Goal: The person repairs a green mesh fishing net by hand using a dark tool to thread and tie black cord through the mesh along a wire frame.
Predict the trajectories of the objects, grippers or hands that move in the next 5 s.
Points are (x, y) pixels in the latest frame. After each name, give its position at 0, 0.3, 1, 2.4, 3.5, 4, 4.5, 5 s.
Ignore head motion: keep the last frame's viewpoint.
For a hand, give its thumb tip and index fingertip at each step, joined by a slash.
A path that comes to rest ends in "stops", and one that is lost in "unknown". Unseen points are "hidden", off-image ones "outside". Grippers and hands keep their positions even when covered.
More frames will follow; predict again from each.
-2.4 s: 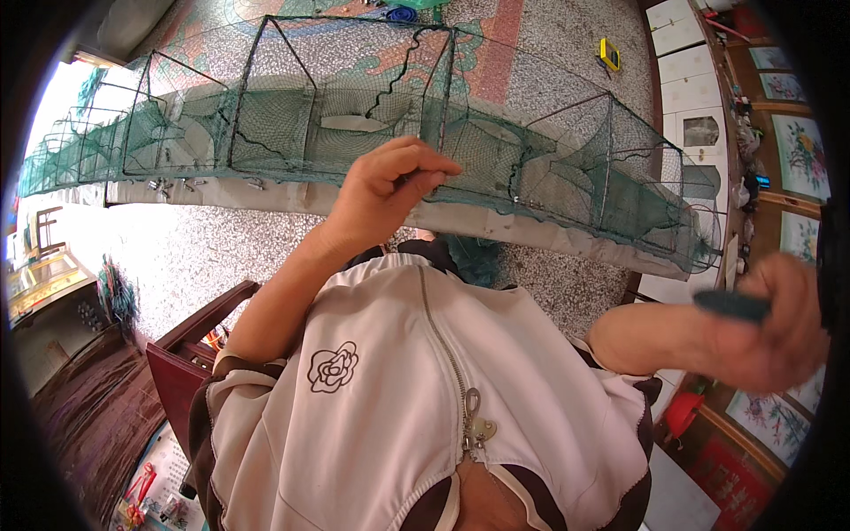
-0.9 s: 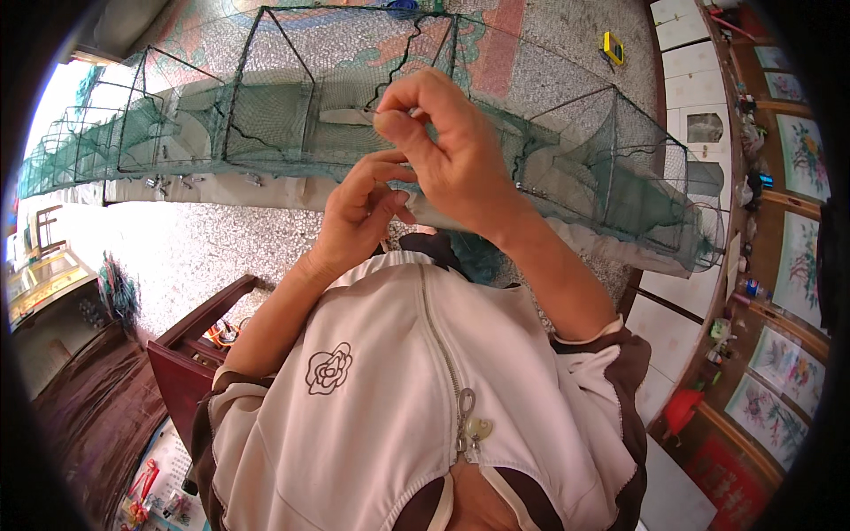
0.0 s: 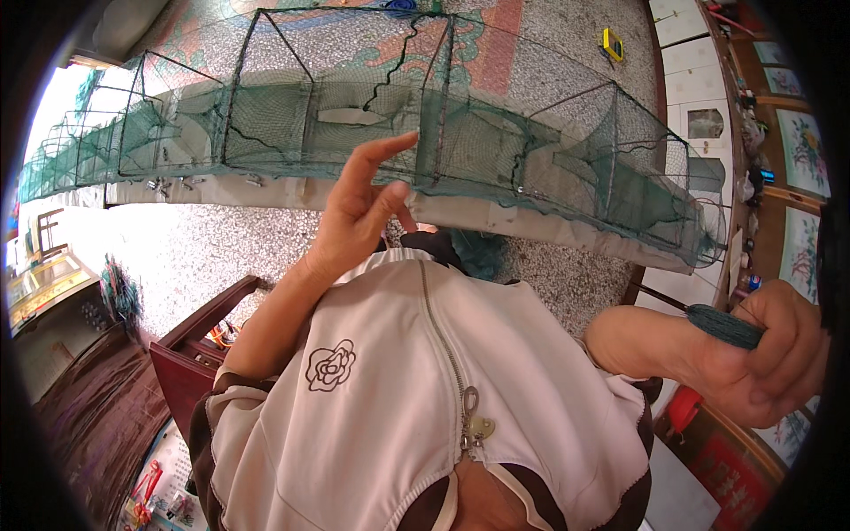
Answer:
netting needle wound with dark green twine: (726, 327) (692, 270) (556, 132) (627, 218) (467, 197) (428, 150) (625, 334) (668, 127)
left hand: (408, 190)/(410, 147) (433, 211)/(454, 196) (410, 215)/(428, 201) (445, 195)/(448, 154) (414, 149)/(410, 154) (393, 125)/(396, 131) (406, 126)/(409, 118) (398, 196)/(405, 198)
right hand: (802, 383)/(783, 402) (778, 268)/(790, 265) (478, 162)/(478, 157) (746, 33)/(640, 18) (453, 193)/(455, 187) (410, 155)/(419, 147) (784, 346)/(747, 340) (611, 120)/(601, 100)

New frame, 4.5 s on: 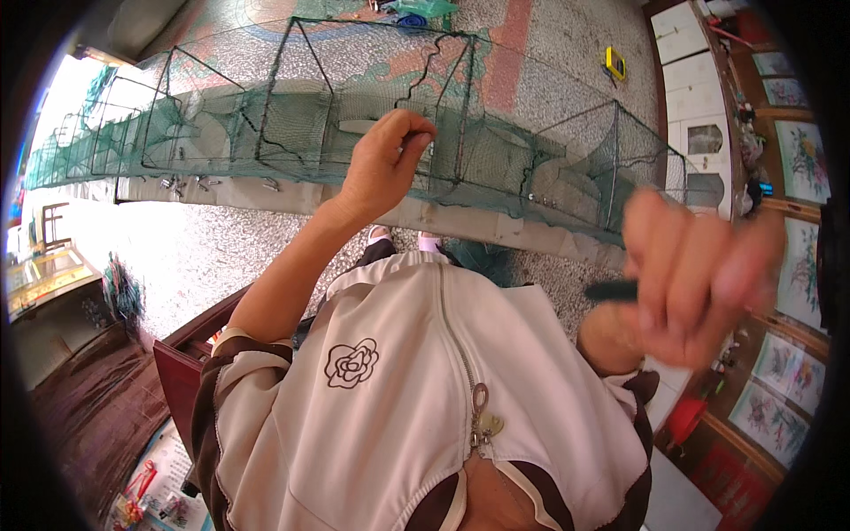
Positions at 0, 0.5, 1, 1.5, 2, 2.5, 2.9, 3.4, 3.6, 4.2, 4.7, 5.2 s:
netting needle wound with dark green twine: (622, 289) (651, 134) (468, 136) (448, 159) (437, 182) (435, 248) (429, 330) (432, 247) (433, 220) (436, 163) (434, 166) (428, 147)
left hand: (423, 138)/(427, 132) (420, 200)/(425, 203) (380, 199)/(396, 209) (405, 208)/(420, 222) (394, 225)/(413, 232) (436, 222)/(429, 206) (458, 236)/(427, 192) (475, 220)/(453, 175) (477, 220)/(475, 191) (380, 216)/(402, 219) (406, 222)/(420, 226) (390, 234)/(405, 239)
right hand: (754, 285)/(722, 286) (603, 131)/(596, 115) (477, 126)/(480, 119) (456, 149)/(460, 145) (437, 201)/(430, 197) (451, 288)/(450, 278) (449, 317)/(438, 307) unknown

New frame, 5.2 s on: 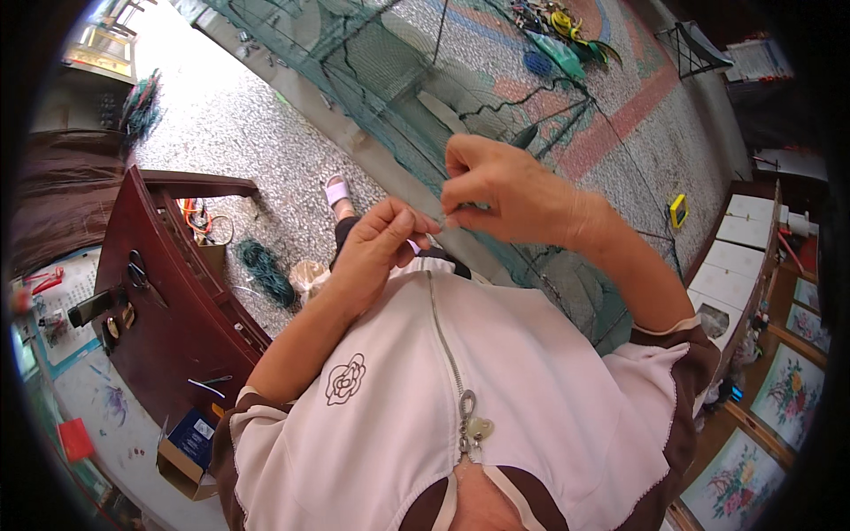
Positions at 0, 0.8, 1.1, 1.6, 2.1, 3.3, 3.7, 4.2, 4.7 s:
netting needle wound with dark green twine: (502, 154) (699, 128) (628, 95) (556, 119) (477, 164) (709, 107) (489, 144) (543, 114) (459, 158)
left hand: (406, 209)/(417, 223) (444, 206)/(443, 204) (388, 145)/(404, 157) (408, 173)/(417, 193) (399, 181)/(407, 197) (407, 163)/(419, 176) (372, 142)/(385, 156) (391, 166)/(402, 181) (383, 175)/(389, 186)

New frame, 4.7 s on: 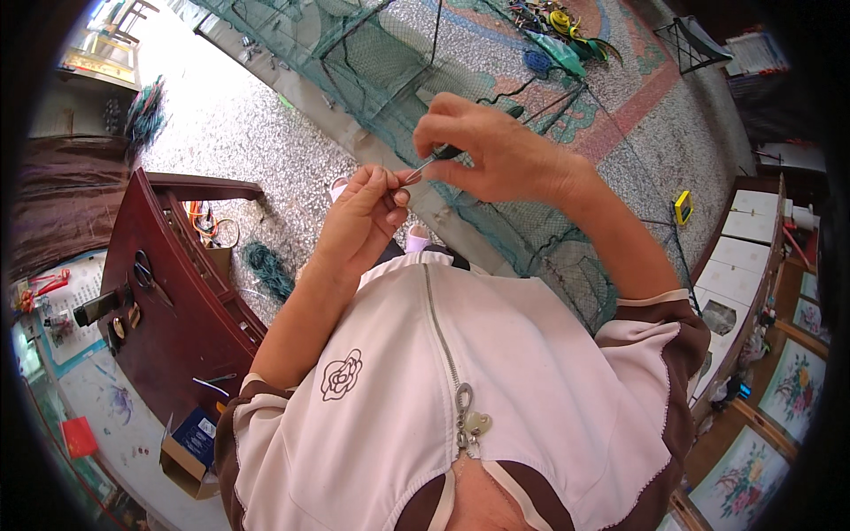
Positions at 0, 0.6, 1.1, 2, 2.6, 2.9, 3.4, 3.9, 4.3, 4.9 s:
netting needle wound with dark green twine: (453, 149) (419, 189) (641, 84) (538, 94) (466, 129) (444, 145) (385, 203) (487, 69) (643, 67) (529, 87)
left hand: (380, 168)/(387, 179) (438, 191)/(439, 166) (446, 202)/(448, 190) (373, 147)/(384, 156) (376, 152)/(385, 167) (373, 154)/(385, 163) (404, 161)/(409, 154) (435, 181)/(431, 162) (395, 151)/(408, 156) (362, 131)/(375, 144)
right hand: (438, 170)/(433, 154) (368, 216)/(374, 206) unknown

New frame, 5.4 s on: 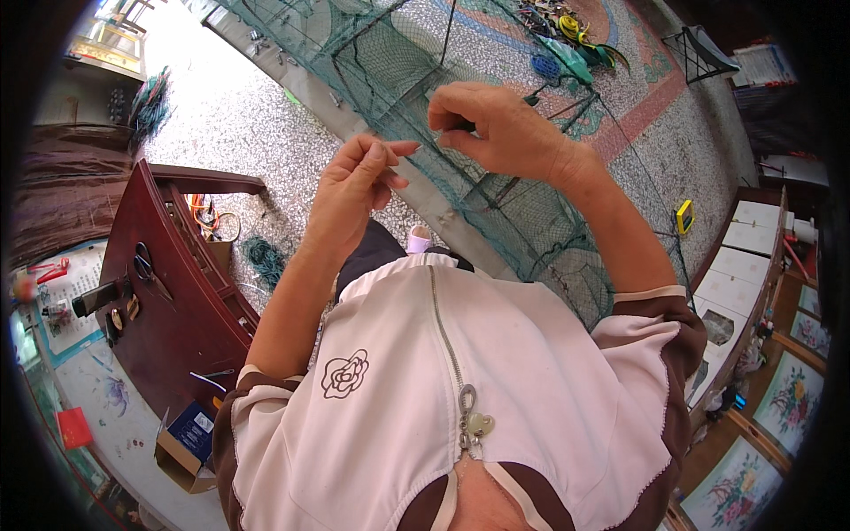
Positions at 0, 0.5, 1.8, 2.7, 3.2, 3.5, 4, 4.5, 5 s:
netting needle wound with dark green twine: (467, 126) (415, 153) hidden (451, 113) (407, 142) (450, 130) (612, 105) (617, 73) (491, 191)
left hand: (376, 142)/(388, 158) (377, 151)/(385, 155) (360, 117)/(376, 128) (367, 136)/(381, 146) (380, 145)/(389, 148) (404, 176)/(402, 150) (427, 157)/(433, 154) (411, 87)/(420, 101) (455, 93)/(447, 103)
right hand: (445, 138)/(441, 126) (409, 155)/(410, 144) (500, 25)/(490, 29) (430, 128)/(424, 117) (402, 154)/(401, 144) (353, 227)/(353, 212) unknown

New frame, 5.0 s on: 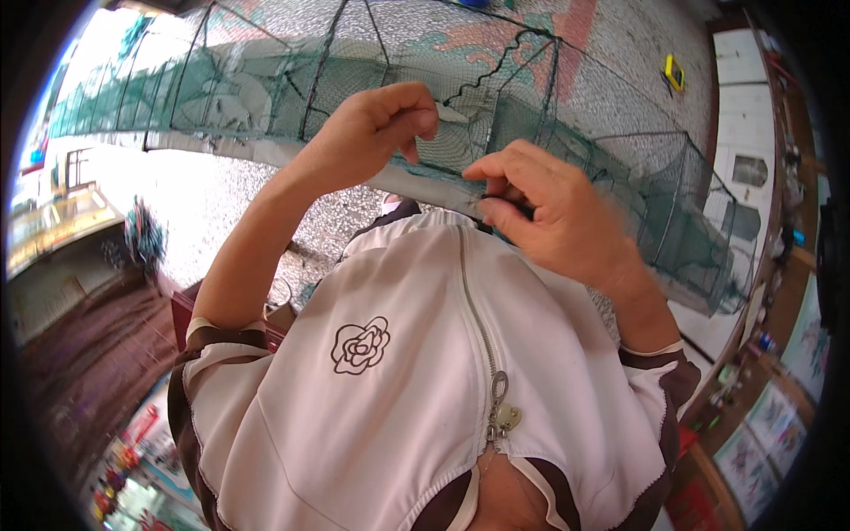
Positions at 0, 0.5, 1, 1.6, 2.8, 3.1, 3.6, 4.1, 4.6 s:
netting needle wound with dark green twine: (513, 202) (461, 215) (427, 134) hidden (500, 74) (509, 83) (490, 86) (489, 85) (488, 75)
left hand: (430, 117)/(427, 128) (437, 131)/(431, 141) (425, 110)/(420, 118) (427, 150)/(446, 132) (316, 154)/(311, 153) (316, 150)/(304, 146) (319, 154)/(311, 145) (322, 154)/(304, 151) (310, 166)/(312, 165)
right hand: (496, 204)/(485, 182) (451, 204)/(456, 194) (433, 149)/(437, 149) (323, 184)/(327, 176) (450, 64)/(488, 104) (455, 72)/(489, 109) (438, 80)/(473, 107) (441, 79)/(474, 102) (442, 68)/(473, 94)

